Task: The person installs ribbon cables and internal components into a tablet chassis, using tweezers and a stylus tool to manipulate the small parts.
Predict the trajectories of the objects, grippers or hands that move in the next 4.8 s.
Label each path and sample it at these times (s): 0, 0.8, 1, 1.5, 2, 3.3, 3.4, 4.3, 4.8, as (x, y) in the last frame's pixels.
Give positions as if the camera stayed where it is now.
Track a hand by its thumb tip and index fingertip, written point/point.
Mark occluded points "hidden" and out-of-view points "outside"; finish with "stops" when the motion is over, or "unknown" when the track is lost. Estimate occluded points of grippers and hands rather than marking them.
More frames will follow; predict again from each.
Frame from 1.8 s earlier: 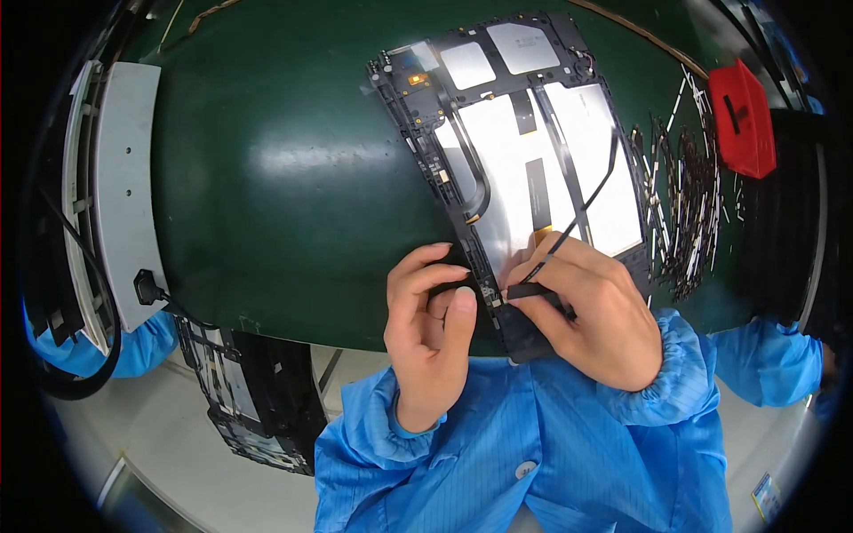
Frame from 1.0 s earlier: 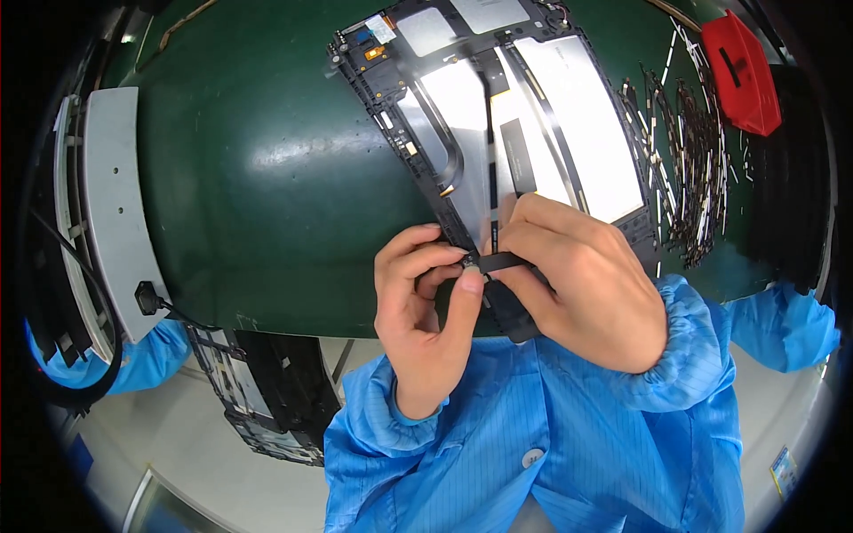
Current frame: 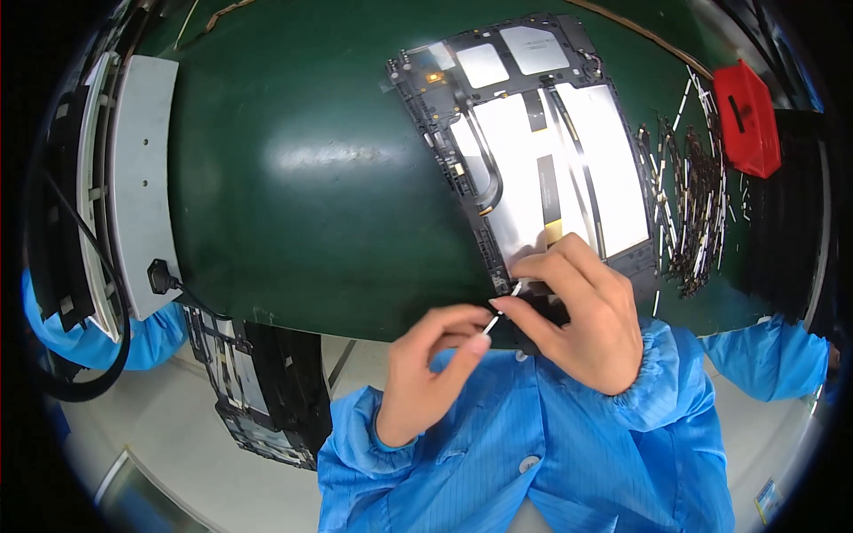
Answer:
thin black ribbon cable: (490, 324) (498, 374) (522, 360) (464, 309) (492, 243) (520, 215) (519, 214) (514, 187) (511, 192)
flat black stylus tool: (549, 305) (589, 384) hidden hidden hidden hidden hidden hidden hidden
left hand: (482, 342)/(480, 316) (493, 324)/(500, 297) (505, 315)/(534, 305) (505, 277)/(505, 260) (500, 237)/(501, 224) (513, 204)/(518, 196) (515, 204)/(520, 198) (515, 209)/(502, 131) (431, 77)/(368, 34)
right hand: (508, 305)/(524, 278) (558, 357)/(553, 347) (705, 256)/(699, 248) (755, 160)/(749, 143) (547, 299)/(546, 274) (550, 309)/(536, 283) (549, 309)/(536, 282) (530, 332)/(536, 259) (582, 352)/(616, 241)

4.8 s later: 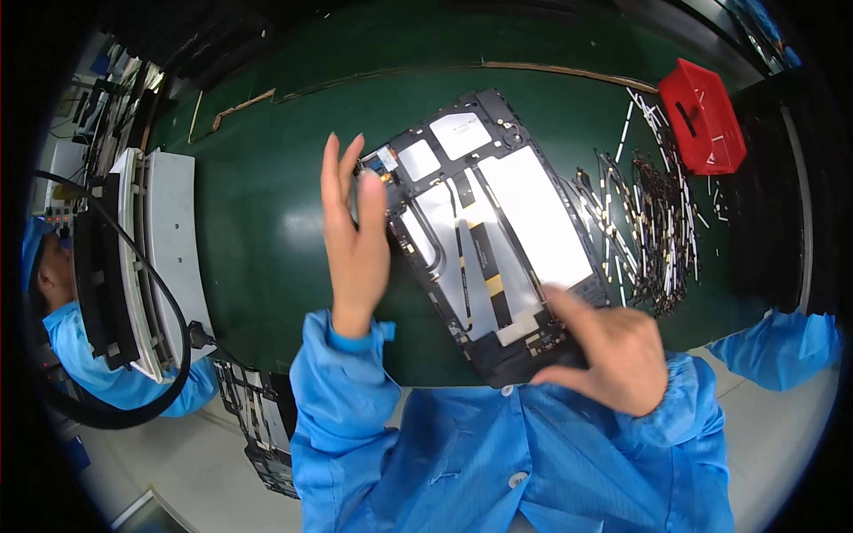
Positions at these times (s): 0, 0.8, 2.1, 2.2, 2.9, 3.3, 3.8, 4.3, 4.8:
black tablet chassis with silver panels: (480, 233) (496, 252) outside outside outside hidden hidden hidden hidden
thin black ribbon cable: (461, 256) (446, 274) hidden hidden hidden hidden hidden hidden hidden
thin black ribbon cable: hidden hidden hidden hidden (682, 260) (625, 306) (588, 283) (552, 261) (501, 230)
flat black stylus tool: hidden hidden hidden hidden hidden (662, 340) (606, 350) (548, 312) (495, 305)
left hand: (380, 176)/(334, 140) (456, 370)/(411, 326) outside (474, 8)/outside outside (592, 373)/(592, 366) (509, 409)/(536, 417) (442, 371)/(449, 326) (440, 336)/(438, 317)
right hand: (547, 382)/(555, 282) (582, 374)/(603, 284) (650, 279)/(662, 271) (648, 279)/(659, 273) (676, 281)/(677, 281) (615, 338)/(609, 336) (541, 360)/(546, 354) (502, 304)/(514, 301) (488, 315)/(491, 299)

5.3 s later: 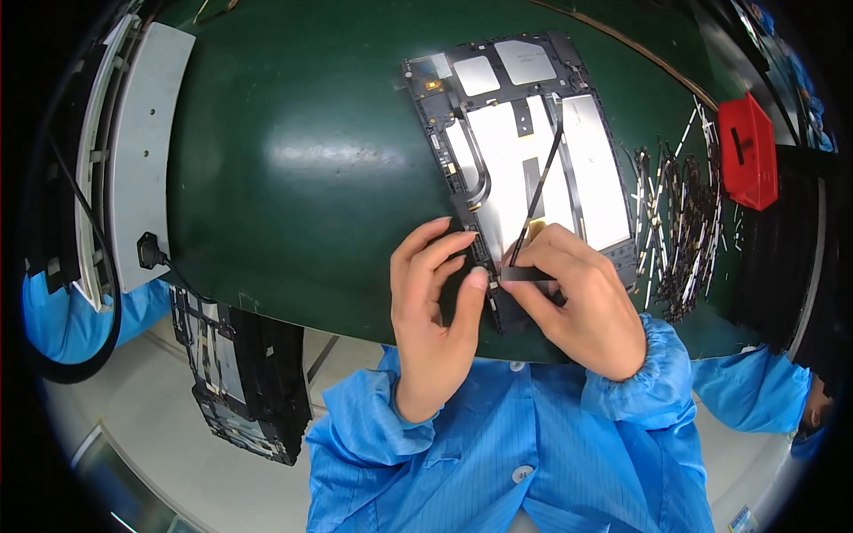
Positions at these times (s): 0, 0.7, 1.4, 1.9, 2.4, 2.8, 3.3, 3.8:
thin black ribbon cable: (541, 184) (507, 189) (475, 317) (532, 333) (446, 291) (475, 241) (485, 237) (507, 211)
flat black stylus tool: (525, 274) (515, 274) (545, 307) (601, 374) hidden hidden hidden hidden
left hand: (473, 274)/(465, 235) (476, 281)/(478, 251) (471, 327)/(464, 304) (504, 317)/(520, 286) (482, 263)/(482, 254) (486, 242)/(490, 227) (483, 241)/(488, 228) (506, 200)/(502, 194)
right hand: (521, 286)/(521, 265) (521, 281)/(516, 265) (495, 304)/(506, 281) (562, 348)/(570, 339) (756, 203)/(753, 179) (529, 297)/(526, 272) (534, 304)/(517, 271) (531, 304)/(517, 279)

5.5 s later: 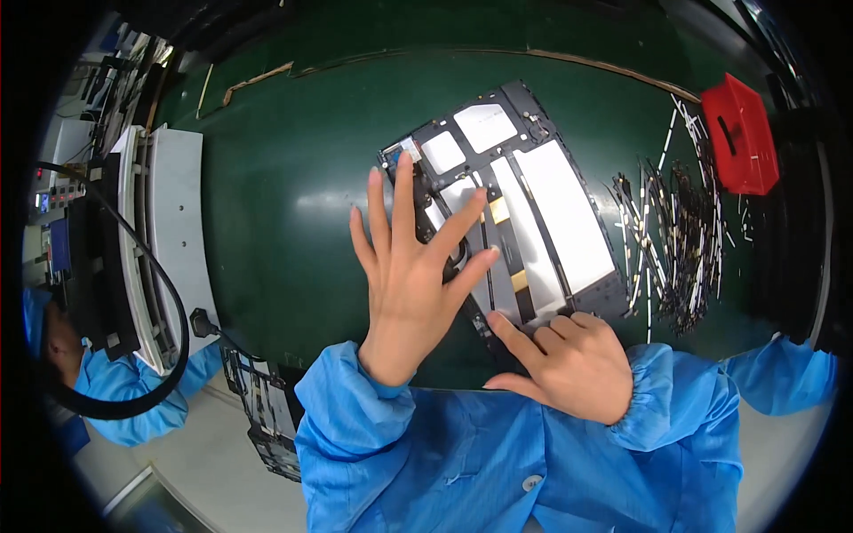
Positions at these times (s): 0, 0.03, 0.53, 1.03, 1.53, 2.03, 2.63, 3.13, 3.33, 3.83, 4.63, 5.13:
black tablet chassis with silver panels: (504, 220) (504, 220) (503, 226) (510, 85) outside outside stops
stack of black tablet chassis: hidden hidden hidden hidden hidden hidden hidden hidden hidden hidden (794, 298) (465, 285)
thin black ribbon cable: (486, 253) (487, 252) (474, 241) (423, 79) hidden hidden hidden hidden hidden hidden hidden hidden
flat black stylus tool: hidden hidden (610, 273) (655, 256) (645, 250) (625, 246) hidden hidden hidden hidden hidden hidden
left hand: (486, 257)/(480, 205) (488, 256)/(480, 204) (477, 330)/(443, 286) (372, 193)/(321, 116) outside outside unknown
right hand: (499, 381)/(506, 315) (500, 385)/(506, 319) (583, 270)/(605, 228) (640, 246)/(650, 210) (638, 238)/(644, 228) (619, 239)/(624, 226) (797, 388)/(815, 353) unknown

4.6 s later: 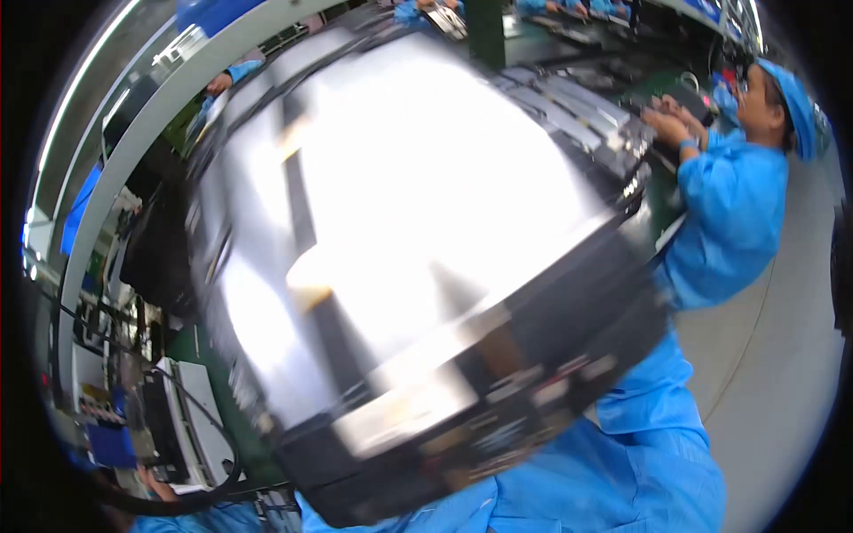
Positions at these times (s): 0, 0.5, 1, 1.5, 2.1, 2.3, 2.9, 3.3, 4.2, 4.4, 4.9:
stack of black tablet chassis: (420, 266) (315, 382) hidden hidden (307, 355) stops
thin black ribbon cable: hidden hidden hidden (432, 302) (426, 224) (352, 335) (341, 368) (310, 319) (326, 353) (313, 358) (297, 371)
flat black stylus tool: hidden hidden hidden hidden hidden hidden (342, 411) (326, 407) (322, 431) stops
left hand: (486, 197)/(470, 173) (351, 323)/(347, 304) unknown
right hand: (491, 205)/(472, 211) (369, 344)/(350, 334) (467, 326)/(480, 323) (466, 322)/(474, 317) (443, 293)/(454, 290) (361, 433)/(350, 426) (328, 440)/(323, 427) (321, 422)/(313, 411) (331, 433)/(313, 420) stops

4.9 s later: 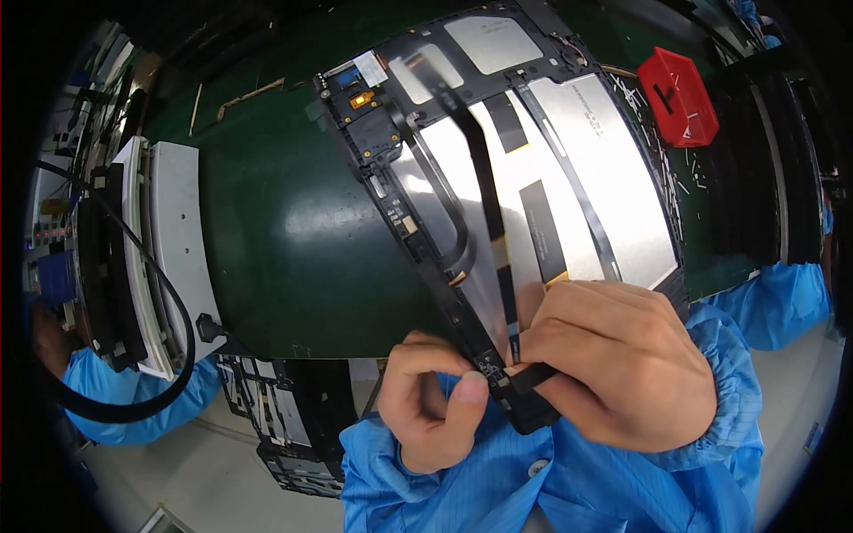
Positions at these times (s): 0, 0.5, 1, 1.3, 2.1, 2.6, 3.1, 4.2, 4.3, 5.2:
thin black ribbon cable: (496, 229) (484, 385) (495, 423) (522, 391) (426, 449) (484, 307) (489, 326) (508, 262) (504, 233) (498, 232)
flat black stylus tool: (532, 377) (544, 398) (557, 419) (623, 421) (616, 375) (611, 348) hidden hidden hidden hidden
left hand: (480, 378)/(456, 366) (491, 375)/(467, 362) (500, 428)/(490, 404) (522, 432)/(514, 406) (482, 378)/(448, 393) (499, 304)/(469, 289) (507, 306)/(492, 288) (508, 258)/(494, 239) (517, 253)/(490, 227) (485, 270)/(478, 188)
right hand: (546, 373)/(535, 355) (525, 413)/(516, 391) (515, 424)/(516, 384) (550, 427)/(521, 403) (744, 100)/(731, 78) (559, 384)/(541, 355) (558, 385)/(537, 360) (546, 380)/(519, 368) (544, 378)/(519, 361) (542, 450)/(534, 358)

